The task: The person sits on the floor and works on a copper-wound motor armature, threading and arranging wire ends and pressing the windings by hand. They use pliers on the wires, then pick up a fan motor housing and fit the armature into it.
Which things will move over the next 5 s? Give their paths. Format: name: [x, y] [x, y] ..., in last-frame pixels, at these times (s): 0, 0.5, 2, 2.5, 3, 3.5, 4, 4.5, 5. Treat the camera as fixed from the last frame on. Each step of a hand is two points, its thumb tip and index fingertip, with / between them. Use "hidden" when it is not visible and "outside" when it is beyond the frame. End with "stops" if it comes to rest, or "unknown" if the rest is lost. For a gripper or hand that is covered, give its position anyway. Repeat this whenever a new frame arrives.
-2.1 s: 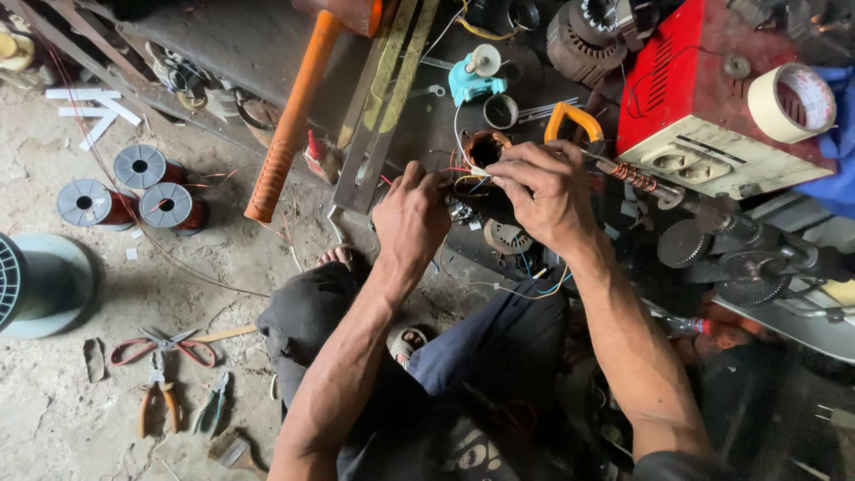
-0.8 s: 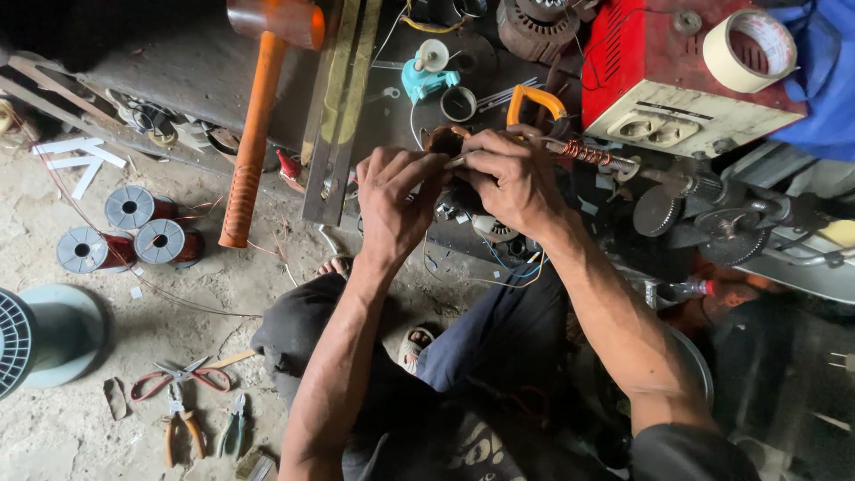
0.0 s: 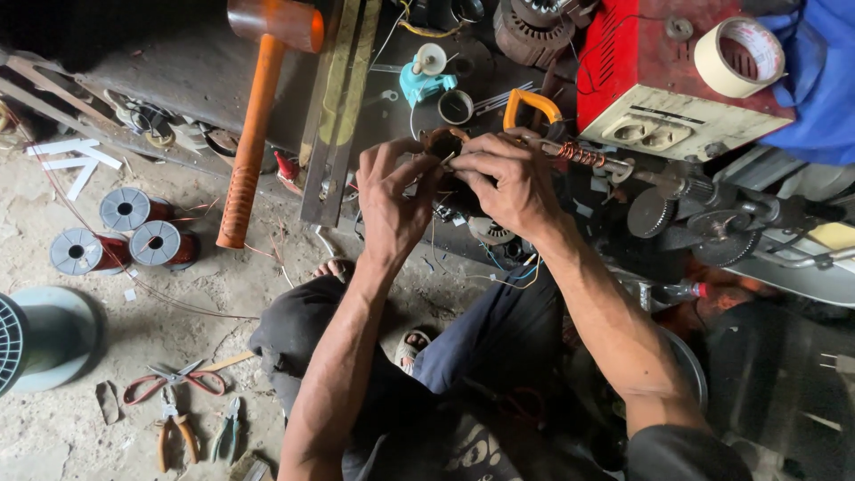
left hand: [443, 168]/[440, 163] [445, 172]/[443, 169] [447, 184]/[451, 163] [448, 178]/[456, 144] [455, 201]/[438, 132] [430, 205]/[434, 147] [438, 205]/[437, 160] [448, 202]/[448, 176] [443, 170]/[435, 161]
right hand: [460, 165]/[451, 167] [459, 168]/[450, 162] [468, 171]/[463, 164] [466, 174]/[462, 166] [474, 168]/[469, 172] stops

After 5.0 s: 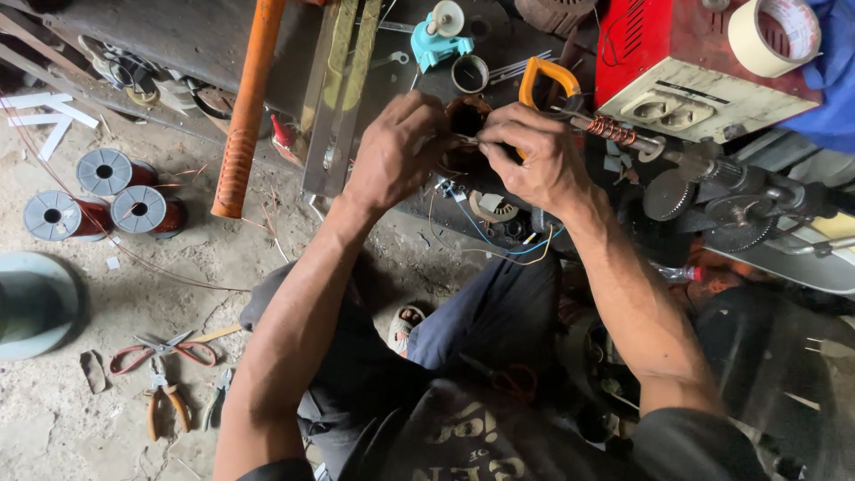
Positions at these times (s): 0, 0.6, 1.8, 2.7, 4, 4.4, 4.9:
left hand: [456, 139]/[448, 128] [455, 159]/[467, 129] [471, 151]/[473, 139] [477, 149]/[479, 148] [462, 152]/[467, 143] stops
right hand: [488, 141]/[484, 143] [488, 147]/[483, 142] [506, 188]/[507, 178] [494, 214]/[501, 208] [489, 159]/[483, 155] [486, 149]/[480, 145] [485, 143]/[478, 146]

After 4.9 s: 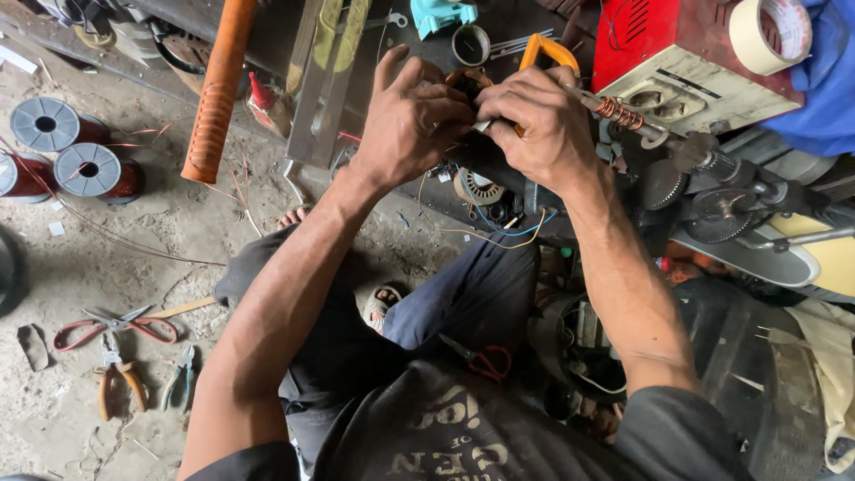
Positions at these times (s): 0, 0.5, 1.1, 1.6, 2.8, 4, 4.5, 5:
copper-wound motor stator with lead wires: [466, 91] [466, 90] [472, 89] [471, 91] [486, 90] [496, 102] stops
left hand: [466, 128]/[471, 116] [471, 129]/[472, 115] [463, 129]/[449, 104] [461, 125]/[461, 85] [474, 133]/[484, 82] [519, 146]/[507, 95] [499, 32]/[505, 22] unknown
right hand: [491, 119]/[484, 121] [487, 121]/[483, 98] [477, 122]/[479, 118] [480, 119]/[483, 118] [497, 136]/[495, 76] [513, 326]/[513, 315] [508, 327]/[507, 318] [507, 326]/[506, 319]

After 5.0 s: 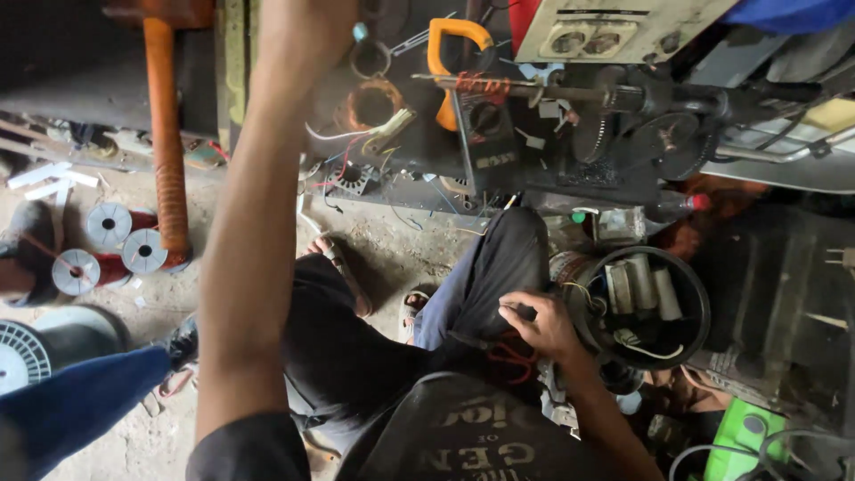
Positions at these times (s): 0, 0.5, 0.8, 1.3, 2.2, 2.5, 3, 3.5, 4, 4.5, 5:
copper-wound motor stator with lead wires: [375, 110] [375, 110] [375, 110] [371, 106] [376, 106] [367, 109] [360, 109] [364, 108] [361, 107] [353, 115] [337, 115]
thin white insulating sleeve: hidden [414, 216] [401, 194] [379, 155] [364, 163] hidden hidden hidden hidden hidden hidden
right hand: [501, 312]/[500, 305] [430, 252]/[410, 248] [436, 222]/[423, 216] [397, 174]/[390, 173] [379, 158]/[368, 151] [377, 161]/[366, 157] [376, 149]/[369, 134] [378, 144]/[378, 125] [372, 143]/[369, 126] [371, 139]/[358, 124] [366, 133]/[359, 128]

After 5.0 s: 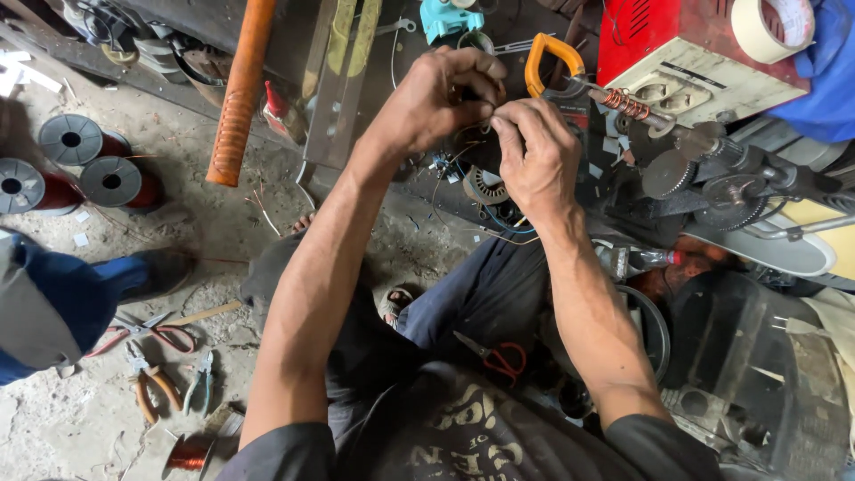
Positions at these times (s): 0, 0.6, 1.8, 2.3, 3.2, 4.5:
left hand: [484, 115]/[501, 85] [475, 116]/[499, 99] [466, 126]/[466, 122] [464, 133]/[469, 118] [469, 132]/[468, 128] [508, 132]/[495, 124]
right hand: [500, 121]/[500, 115] [501, 123]/[507, 121] [493, 114]/[493, 113] [484, 133]/[482, 126] [491, 117]/[491, 118] [502, 379]/[505, 354]

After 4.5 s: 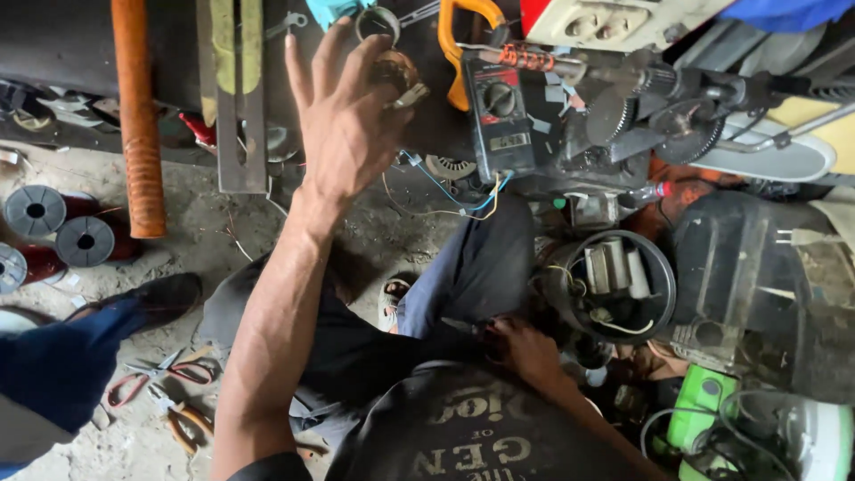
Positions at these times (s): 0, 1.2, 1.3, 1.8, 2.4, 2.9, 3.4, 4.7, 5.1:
red-handled scissors: [486, 335] [415, 183] [415, 182] [426, 188] [492, 297] [488, 326] [489, 320] [504, 328] [504, 328]
thin white insulating sleeve: hidden hidden hidden hidden hidden hidden hidden [402, 155] [422, 166]
left hand: [414, 107]/[398, 102] [275, 36]/[277, 42] [282, 37]/[283, 42] [334, 64]/[323, 46] [408, 100]/[407, 90] [424, 17]/[415, 11] outside [428, 184]/[432, 181] [432, 197]/[437, 206]
right hand: [497, 349]/[494, 324] [453, 160]/[412, 218] [455, 159]/[412, 217] [452, 187]/[428, 228] [484, 313]/[482, 308] [503, 343]/[495, 332] [504, 320]/[502, 308] [462, 227]/[458, 221] [451, 215]/[443, 218]

